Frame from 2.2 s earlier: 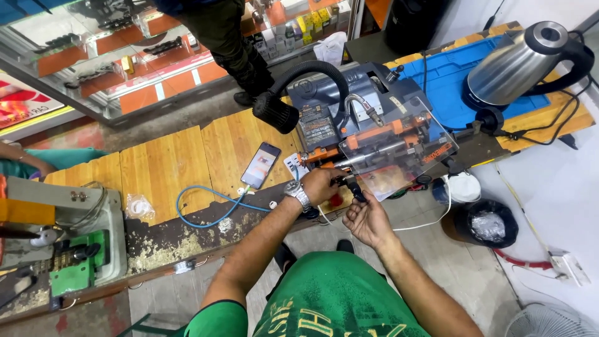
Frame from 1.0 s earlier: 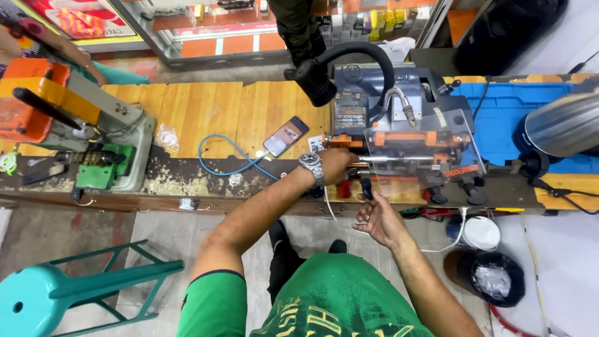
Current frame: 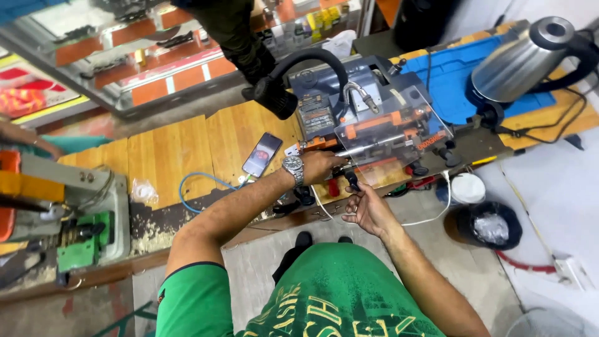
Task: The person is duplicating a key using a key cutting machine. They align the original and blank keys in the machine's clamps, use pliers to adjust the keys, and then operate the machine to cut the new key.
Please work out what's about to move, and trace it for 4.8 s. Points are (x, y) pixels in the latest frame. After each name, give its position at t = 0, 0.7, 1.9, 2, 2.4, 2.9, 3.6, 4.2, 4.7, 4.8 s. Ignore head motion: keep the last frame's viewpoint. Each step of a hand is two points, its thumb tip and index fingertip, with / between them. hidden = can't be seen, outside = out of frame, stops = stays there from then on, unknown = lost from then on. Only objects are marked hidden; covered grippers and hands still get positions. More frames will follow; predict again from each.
black clamp knob: (353, 182) (349, 178) (350, 182) (351, 182) (352, 182) (342, 174) stops
black clamp knob: (305, 197) (305, 197) (305, 197) (305, 197) (305, 197) (305, 197) (303, 191) (299, 183) (300, 179) (299, 177)
left hand: (330, 171)/(345, 163) (325, 173)/(340, 161) (333, 173)/(349, 168) (333, 173)/(349, 168) (335, 174)/(351, 164) (282, 180)/(293, 162) (288, 184)/(301, 173) (283, 181)/(296, 170) (283, 178)/(295, 164) (283, 177)/(294, 164)
right hand: (359, 183)/(346, 190) (354, 183)/(348, 191) (358, 180)/(348, 195) (360, 181)/(347, 193) (362, 181)/(346, 189) (341, 207)/(334, 219) (313, 187)/(302, 199) (313, 181)/(299, 190) (314, 176)/(299, 187) (312, 173)/(298, 184)

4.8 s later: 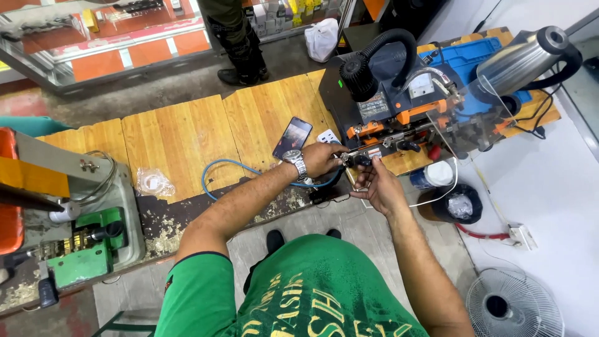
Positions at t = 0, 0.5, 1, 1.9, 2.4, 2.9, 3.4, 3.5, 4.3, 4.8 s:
black clamp knob: (362, 160) (363, 167) (362, 177) (364, 179) (362, 174) (362, 173) (364, 178) (365, 178) (361, 181) (361, 181)
left hand: (342, 161)/(351, 148) (341, 162)/(352, 154) (344, 171)/(360, 162) (344, 171)/(359, 163) (345, 171)/(361, 163) (345, 170)/(360, 163) (345, 171)/(360, 162) (344, 171)/(360, 162) (341, 173)/(356, 162) (338, 176)/(355, 161)
right hand: (377, 156)/(359, 168) (375, 166)/(362, 176) (364, 179)/(358, 191) (359, 179)/(357, 192) (360, 186)/(365, 198) (362, 176)/(364, 197) (364, 180)/(368, 195) (363, 180)/(368, 195) (364, 177)/(354, 193) (376, 189)/(357, 203)

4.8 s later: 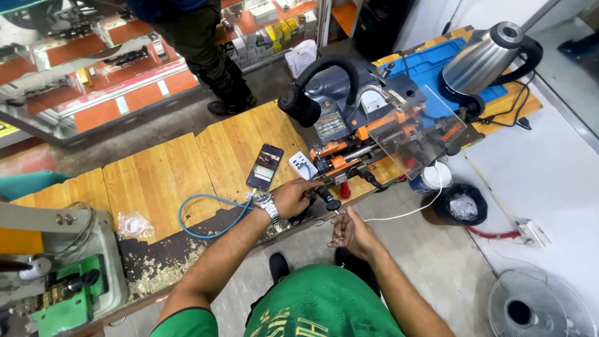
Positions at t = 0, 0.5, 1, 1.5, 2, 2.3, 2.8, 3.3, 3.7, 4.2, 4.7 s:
black clamp knob: (369, 178) (369, 178) (369, 178) (369, 178) (369, 178) (369, 178) (369, 180) (369, 179) (368, 177) (369, 167) (367, 165)
black clamp knob: (330, 201) (330, 201) (330, 201) (330, 201) (329, 199) (328, 199) (326, 199) (328, 199) (329, 199) (317, 187) (318, 186)
left hand: (307, 199)/(323, 182) (291, 214)/(292, 199) (325, 259)/(322, 248) (336, 210)/(295, 184) (339, 213)/(318, 179) (338, 211)/(318, 181) (338, 212)/(317, 180) (337, 211)/(314, 182) (337, 211)/(314, 183) (332, 196)/(312, 178) (334, 192)/(311, 177)
right hand: (349, 207)/(332, 223) (374, 206)/(366, 216) (368, 215)/(363, 226) (378, 211)/(370, 220) (373, 223)/(364, 231) (382, 216)/(372, 222) (380, 176)/(366, 186) (376, 173)/(363, 186) (376, 173)/(363, 186) (380, 163)/(363, 178) (379, 161)/(363, 176)

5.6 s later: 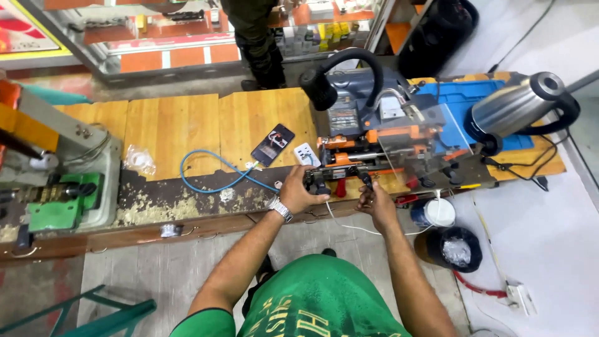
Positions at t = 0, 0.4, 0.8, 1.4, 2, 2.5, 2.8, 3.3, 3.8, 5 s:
key with black tag: hidden hidden hidden hidden hidden hidden hidden (315, 174) (308, 175) (281, 273)
left hand: (328, 199)/(314, 169) (327, 202)/(314, 169) (327, 201)/(314, 169) (327, 201)/(313, 169) (342, 178)/(340, 168) (352, 173)/(353, 168) (344, 171)/(344, 169) (312, 177)/(310, 174) (304, 178)/(302, 173) (285, 265)/(283, 262)
right hand: (378, 180)/(361, 189) (375, 183)/(359, 191) (377, 185)/(358, 194) (379, 185)/(358, 195) (369, 181)/(359, 193) (360, 187)/(357, 199) (352, 196)/(354, 211) (317, 191)/(310, 204) (313, 203)/(332, 202) (279, 248)/(278, 248)

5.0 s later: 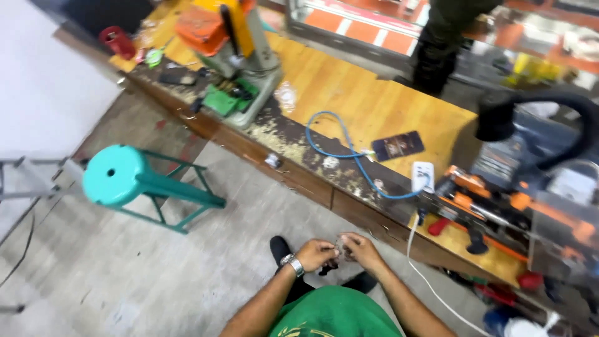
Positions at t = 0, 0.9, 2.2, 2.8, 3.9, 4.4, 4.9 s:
yellow and black pliers: hidden hidden hidden hidden hidden (341, 239) (330, 192)
wooden tool drawer: (412, 245) (393, 228) (403, 256) (399, 263) stops
key with black tag: (332, 256) (258, 231) (275, 236) (285, 232) (286, 213) (301, 186) (292, 196)
metal key blank: (342, 249) hidden hidden hidden hidden hidden (304, 198)
left hand: (340, 253)/(339, 250) (259, 228)/(261, 236) (273, 237)/(273, 246) (284, 234)/(287, 240) (292, 214)/(291, 219) (300, 191)/(301, 194) (296, 205)/(294, 210)
right hand: (343, 236)/(341, 236) (371, 236)/(385, 224) (370, 255)/(379, 259) (338, 254)/(343, 256) (358, 205)/(356, 212) (328, 246)/(328, 244) (307, 204)/(313, 202)

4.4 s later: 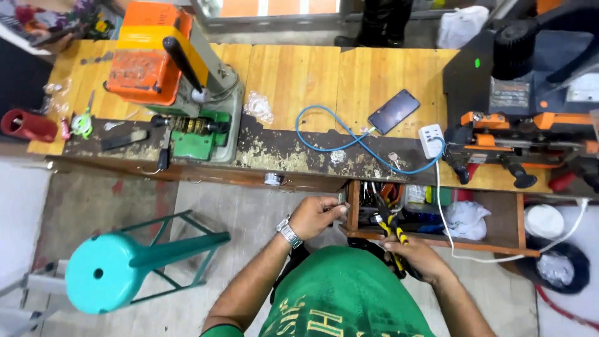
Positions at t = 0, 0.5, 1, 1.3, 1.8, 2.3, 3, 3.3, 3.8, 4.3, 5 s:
yellow and black pliers: (391, 229) (369, 192) (373, 185) (367, 188) (364, 198) (365, 200) (373, 206) (373, 214) stops
key with black tag: (341, 202) (339, 218) (333, 218) (355, 243) (350, 229) (345, 217) (346, 221) (349, 222) stops
metal key blank: hidden (348, 212) (354, 216) (350, 217) (352, 219) (347, 222) (351, 231) stops
left hand: (344, 209)/(343, 210) (349, 225)/(347, 230) (338, 222)/(338, 218) (358, 242)/(357, 238) (353, 224)/(347, 217) (346, 216)/(341, 207) (344, 220)/(351, 215) (347, 221)/(352, 214) (351, 222)/(352, 212) (359, 229)/(360, 215) (349, 226)/(355, 213)
right hand: (384, 243)/(380, 240) (352, 216)/(354, 210) (360, 208)/(359, 205) (355, 212)/(356, 207) (354, 215)/(353, 210) (350, 217)/(350, 212) (352, 242)/(357, 223) (351, 243)/(356, 225) (355, 237)/(359, 223) stops

